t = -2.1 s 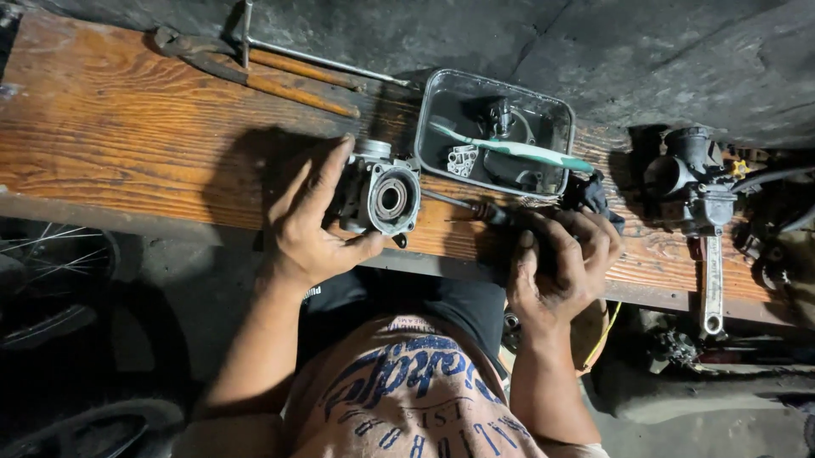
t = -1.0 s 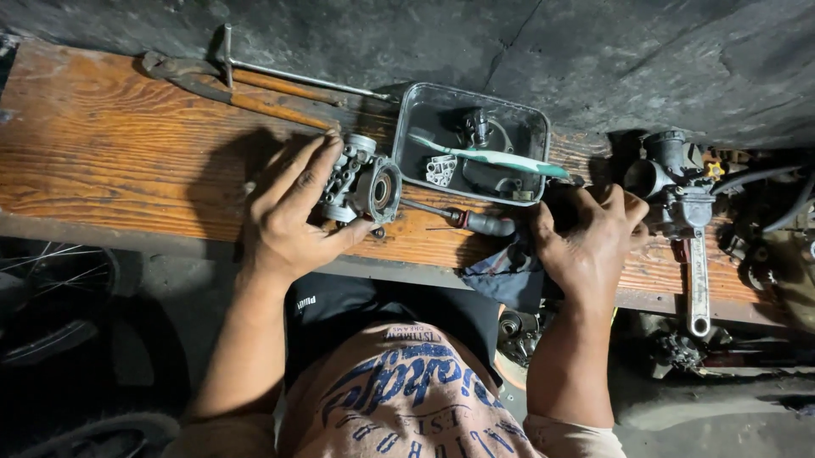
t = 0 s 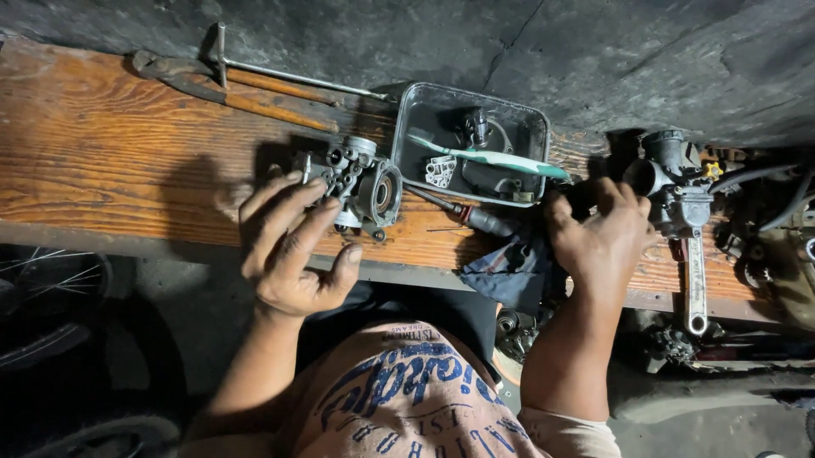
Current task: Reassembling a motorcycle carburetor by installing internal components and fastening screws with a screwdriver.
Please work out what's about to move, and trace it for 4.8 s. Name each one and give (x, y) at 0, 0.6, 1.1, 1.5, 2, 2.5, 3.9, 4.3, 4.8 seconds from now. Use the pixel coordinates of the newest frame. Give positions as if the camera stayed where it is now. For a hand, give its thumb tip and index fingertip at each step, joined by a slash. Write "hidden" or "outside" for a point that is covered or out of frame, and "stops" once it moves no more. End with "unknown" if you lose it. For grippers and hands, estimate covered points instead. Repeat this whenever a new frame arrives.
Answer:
long metal coil spring: hidden (525, 235) (449, 255) (466, 244) (440, 249) (445, 245) (420, 193) (426, 194) (430, 201)
dark blue rag: (520, 258) (550, 241) stops
left hand: (358, 252)/(341, 207) (478, 297)/(466, 228) (456, 259)/(459, 225) (470, 285)/(465, 247) (452, 268)/(452, 250) (460, 253)/(456, 240) (379, 251)/(369, 222) (389, 229)/(357, 183) (382, 223)/(354, 180)
right hand: (563, 206)/(585, 203) (515, 267)/(538, 252) (494, 271)/(510, 254) (524, 260)/(550, 229) (456, 293)/(479, 243) (460, 274)/(477, 253) (424, 202)/(447, 188) (426, 201)/(450, 183) (440, 223)/(488, 177)

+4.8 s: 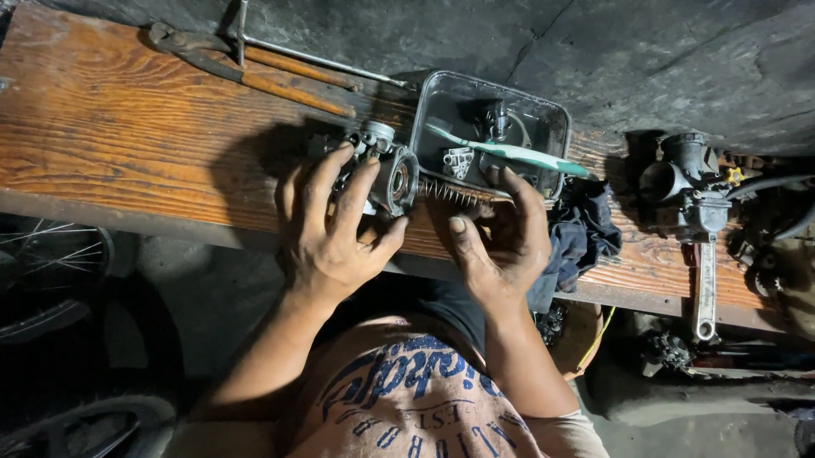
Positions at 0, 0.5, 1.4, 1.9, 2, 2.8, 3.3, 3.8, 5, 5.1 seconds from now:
silver carburetor body: (376, 172) (377, 173) (400, 174) stops
long metal coil spring: (450, 192) (467, 185) stops
green and white toothbrush: (508, 150) (508, 150) (546, 161) (545, 166) (548, 166) (567, 175) (551, 155) (557, 144) (555, 113) (559, 114)
round metal carburetor cap: (495, 121) (495, 121) hidden hidden hidden hidden (536, 88) (503, 83) (489, 68) (490, 68)
left hand: (400, 213)/(376, 166) (413, 226)/(382, 170) (529, 125)/(534, 135) (508, 126)/(509, 133) (515, 124)/(524, 129) (510, 122)/(530, 126) (539, 91)/(514, 88) (515, 55)/(489, 62) (487, 49)/(480, 58) (483, 49)/(480, 58)
right hand: (460, 215)/(512, 170) (564, 172)/(588, 165) (546, 172)/(562, 150) (557, 182)/(567, 163) (568, 181)/(578, 168) (574, 187)/(586, 176) (585, 154)/(584, 159) (605, 149)/(601, 148) (603, 135)/(618, 121) (608, 136)/(613, 121)

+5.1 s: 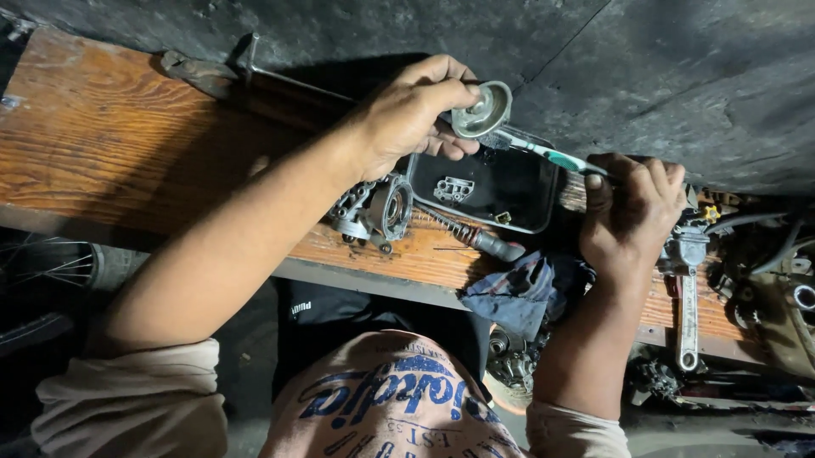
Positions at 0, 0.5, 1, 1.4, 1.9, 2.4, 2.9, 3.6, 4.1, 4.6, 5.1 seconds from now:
green and white toothbrush: (545, 153) (553, 147) (516, 141) (524, 153) (515, 161) (536, 166) (536, 171) (535, 171) (518, 173) stops
round metal carburetor cap: (481, 109) (474, 123) (482, 107) (484, 129) (481, 144) (480, 141) (476, 155) (476, 159) (479, 160) (476, 149) (458, 143)
left hand: (475, 94)/(473, 100) (469, 112)/(457, 114) (480, 158)/(501, 74) (481, 179)/(494, 86) (472, 183)/(501, 101) (475, 173)/(497, 99) (469, 183)/(492, 114) (472, 188)/(490, 119) (474, 191)/(494, 123) (471, 183)/(488, 121) (448, 164)/(509, 124)
right hand: (591, 175)/(596, 160) (592, 173)/(603, 151) (546, 175)/(562, 156) (557, 176)/(568, 139) (543, 181)/(549, 165) (567, 180)/(577, 164) (563, 177)/(586, 165) (563, 179)/(576, 174) (546, 183)/(563, 165) (551, 184)/(564, 183) (543, 181)/(554, 170)

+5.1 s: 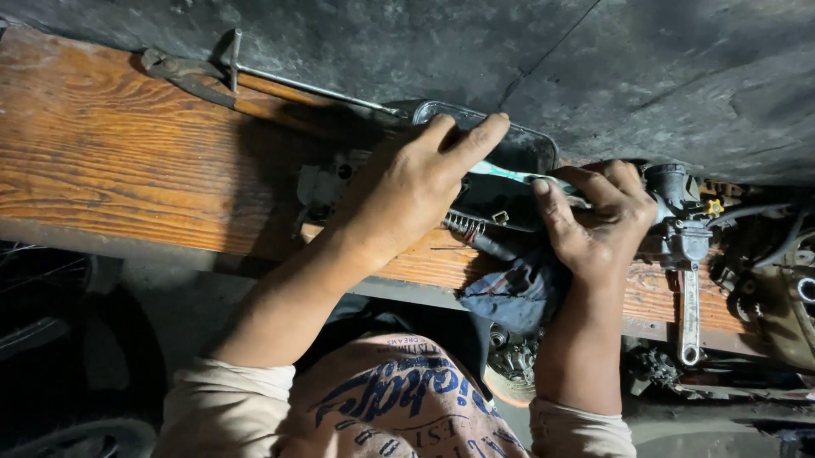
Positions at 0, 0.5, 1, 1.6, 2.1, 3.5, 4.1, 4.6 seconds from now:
green and white toothbrush: (520, 177) (529, 169) (534, 171) (544, 168) (548, 169) (557, 184) (548, 181) (551, 169)
round metal carburetor cap: (453, 142) (460, 139) (486, 155) (474, 159) (471, 158) (474, 167) (470, 162) (470, 156)
left hand: (444, 163)/(506, 121) (439, 155)/(508, 126) (495, 181)/(512, 139) (476, 198)/(487, 124) (471, 187)/(483, 121) (464, 202)/(494, 121) (458, 188)/(489, 136) (466, 189)/(497, 111)
right hand: (542, 180)/(553, 167) (554, 177)/(577, 162) (545, 174)/(575, 165) (557, 170)/(589, 166) (566, 167)/(594, 194) (581, 182)/(583, 190) (578, 179)/(580, 190) (576, 173)/(586, 170)

